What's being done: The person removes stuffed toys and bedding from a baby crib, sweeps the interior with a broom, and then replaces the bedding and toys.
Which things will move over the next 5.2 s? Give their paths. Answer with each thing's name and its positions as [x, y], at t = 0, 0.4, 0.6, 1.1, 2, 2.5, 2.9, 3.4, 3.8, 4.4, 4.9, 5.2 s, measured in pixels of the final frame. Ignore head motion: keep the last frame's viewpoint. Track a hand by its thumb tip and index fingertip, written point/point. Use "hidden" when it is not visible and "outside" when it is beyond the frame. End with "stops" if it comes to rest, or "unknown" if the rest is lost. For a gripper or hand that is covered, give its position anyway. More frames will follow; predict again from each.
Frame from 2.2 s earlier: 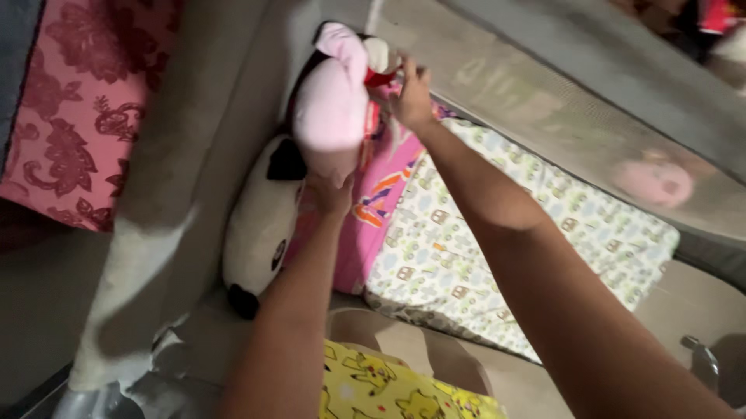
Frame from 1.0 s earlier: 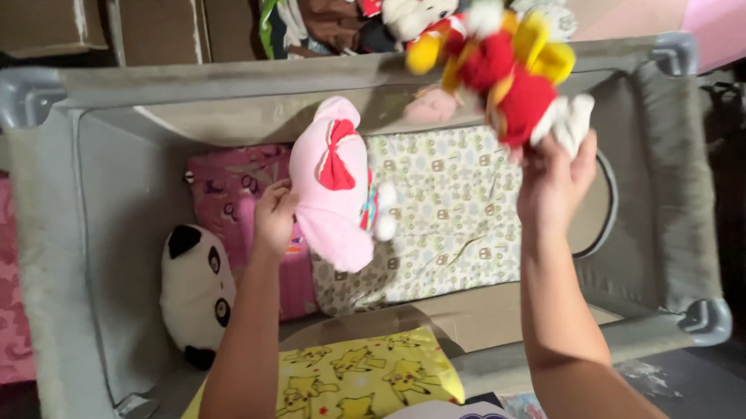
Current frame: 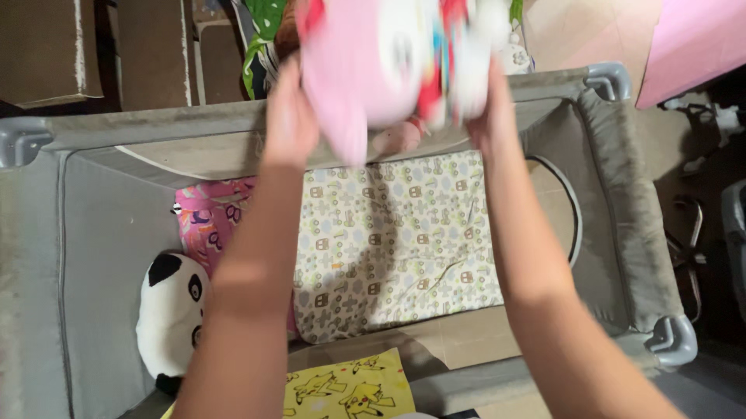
pink plush toy with red bow: [385, 58] hidden hidden hidden hidden [358, 5] stops
small red and yellow plush toy: [395, 36] [386, 7] [386, 7] [386, 7] [386, 7] [386, 7] hidden hidden hidden hidden hidden hidden
panda face pillow: [173, 319] [173, 319] [173, 319] [184, 308] [403, 159] hidden hidden hidden hidden hidden hidden hidden
tiny black and white toy: [176, 208] [176, 208] [176, 208] [176, 208] [176, 208] [176, 208] [176, 208] [176, 208] [176, 208] [194, 214] [241, 255] [287, 296]
left hand: [293, 57]/[317, 43] [331, 162]/[321, 143] [319, 225]/[311, 216] [203, 330]/[167, 342] [339, 212]/[341, 189] [338, 220]/[345, 206] [275, 274]/[281, 267] [190, 277]/[189, 272] [217, 261]/[218, 256] [206, 279]/[210, 275] [238, 298]/[242, 297] [267, 329]/[279, 333]
right hand: [496, 66]/[466, 56] [380, 114]/[379, 113] [328, 170]/[328, 170] [285, 281]/[284, 278] [458, 215]/[443, 198] [393, 8]/[382, 25] [287, 190]/[289, 191] [208, 239]/[212, 230] [210, 230]/[210, 223] [199, 214]/[197, 209] [272, 275]/[272, 282] [308, 292]/[307, 292]

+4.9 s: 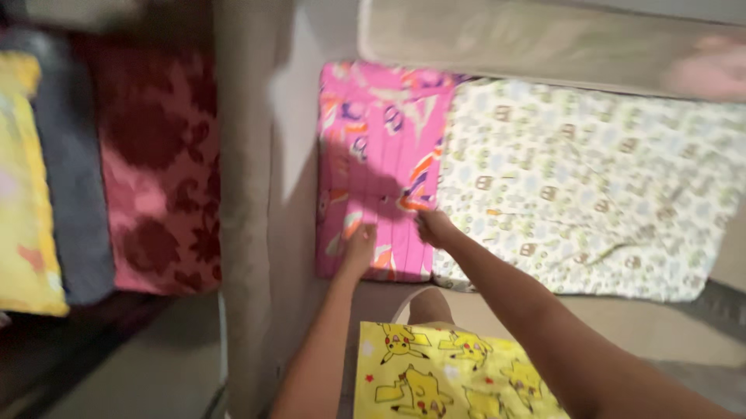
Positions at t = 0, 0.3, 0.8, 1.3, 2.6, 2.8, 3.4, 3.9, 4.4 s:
tiny black and white toy: [412, 191] [503, 278] outside outside outside outside outside outside hidden
left hand: [376, 231]/[376, 228] [442, 294]/[448, 299] [636, 389]/[643, 390] outside outside outside outside outside outside
right hand: [416, 211]/[416, 220] [499, 265]/[493, 263] outside outside outside outside outside outside outside

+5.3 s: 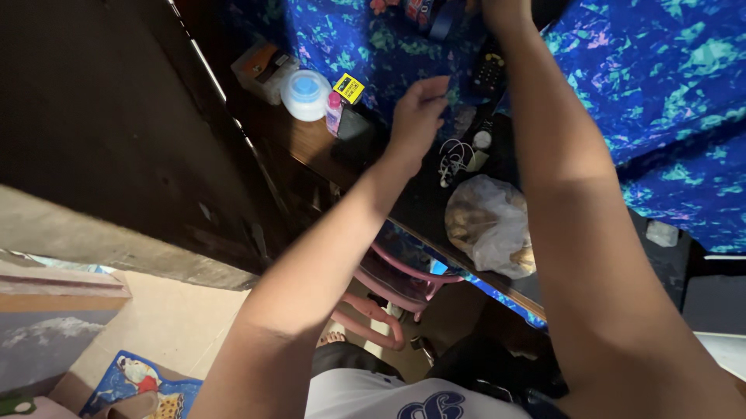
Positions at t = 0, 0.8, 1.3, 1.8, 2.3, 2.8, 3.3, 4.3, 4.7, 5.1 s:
left hand: [442, 102]/[446, 81] [280, 371]/[284, 349] outside outside outside outside outside outside unknown
right hand: [477, 38]/[484, 42] [319, 217]/[315, 213] outside outside outside outside outside outside unknown

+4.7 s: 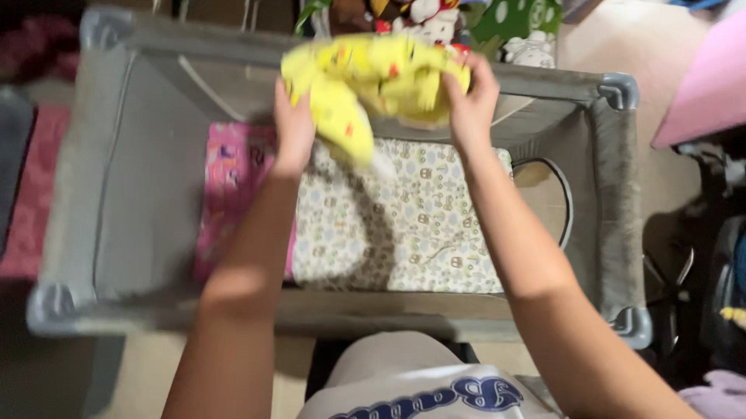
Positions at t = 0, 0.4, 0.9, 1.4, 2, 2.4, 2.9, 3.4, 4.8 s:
yellow Pikachu blanket: [371, 84] [338, 33] stops
white vehicle-print mattress: [399, 215] [399, 215] [399, 215] [396, 226] [410, 205] [456, 216] [443, 252] [440, 265] [444, 268]
left hand: [309, 90]/[297, 73] [339, 87]/[329, 69] [338, 239]/[338, 240] [356, 275]/[357, 278] [353, 284]/[334, 261] [328, 252]/[327, 224] [332, 265]/[344, 243] [351, 299]/[345, 287] [307, 265]/[302, 263]
right hand: [446, 76]/[453, 61] [454, 72]/[460, 65] [428, 251]/[427, 251] [415, 280]/[410, 283] [429, 253]/[429, 253] [460, 225]/[460, 226] [480, 233]/[472, 238] [479, 286]/[476, 296] [358, 288]/[365, 272]

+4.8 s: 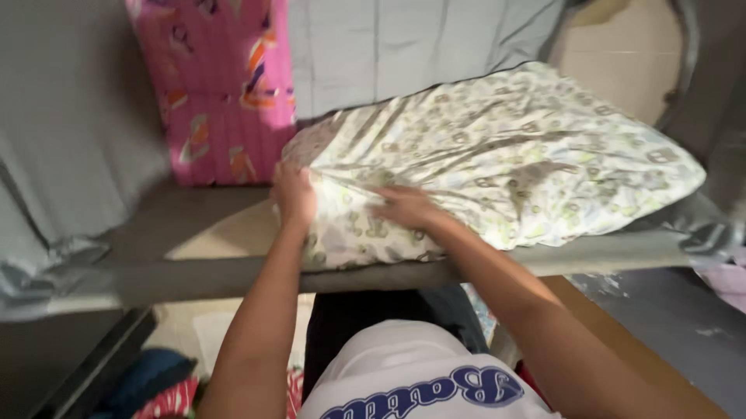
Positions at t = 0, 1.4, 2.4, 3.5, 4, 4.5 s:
white vehicle-print mattress: [484, 169] outside outside hidden hidden outside
pink patterned pillow: [221, 81] [221, 81] [221, 81] [221, 81] [219, 76] [272, 156]
left hand: [308, 173]/[301, 170] [328, 162]/[354, 158] [412, 75]/[404, 51] [245, 169]/[242, 161] [220, 169]/[208, 157] [115, 124]/[97, 113]

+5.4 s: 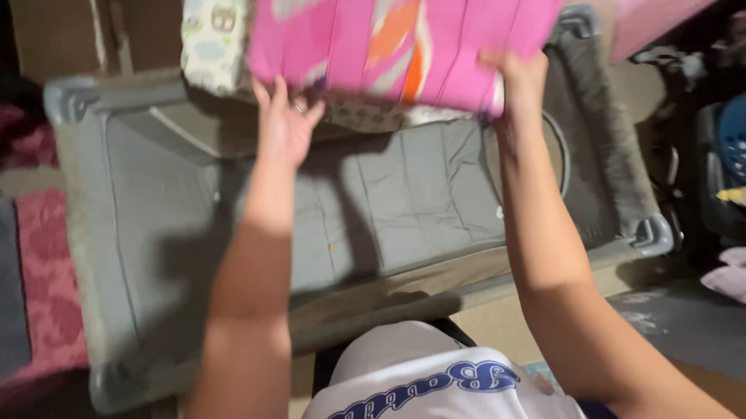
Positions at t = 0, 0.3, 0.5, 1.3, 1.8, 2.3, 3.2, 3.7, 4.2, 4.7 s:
pink patterned pillow: [396, 41] [361, 68] [415, 83] hidden hidden hidden [418, 95] stops
grey folding crib base pad: [361, 204] [361, 204] [361, 204] [361, 204] [372, 224] [367, 195] [337, 195] [220, 338] outside [311, 412]
left hand: [280, 88]/[266, 75] [294, 188]/[289, 176] [310, 251]/[312, 245] [347, 265]/[350, 263] [353, 278]/[355, 278] [333, 262]/[350, 263] [293, 215]/[285, 209] outside outside outside
right hand: [482, 57]/[485, 32] [425, 56]/[430, 55] [439, 78]/[439, 77] [407, 262]/[406, 265] [402, 259]/[399, 261] [406, 210]/[400, 211] [490, 178]/[485, 178] [422, 216]/[412, 220] [357, 382]/[346, 379] [377, 360]/[374, 356]

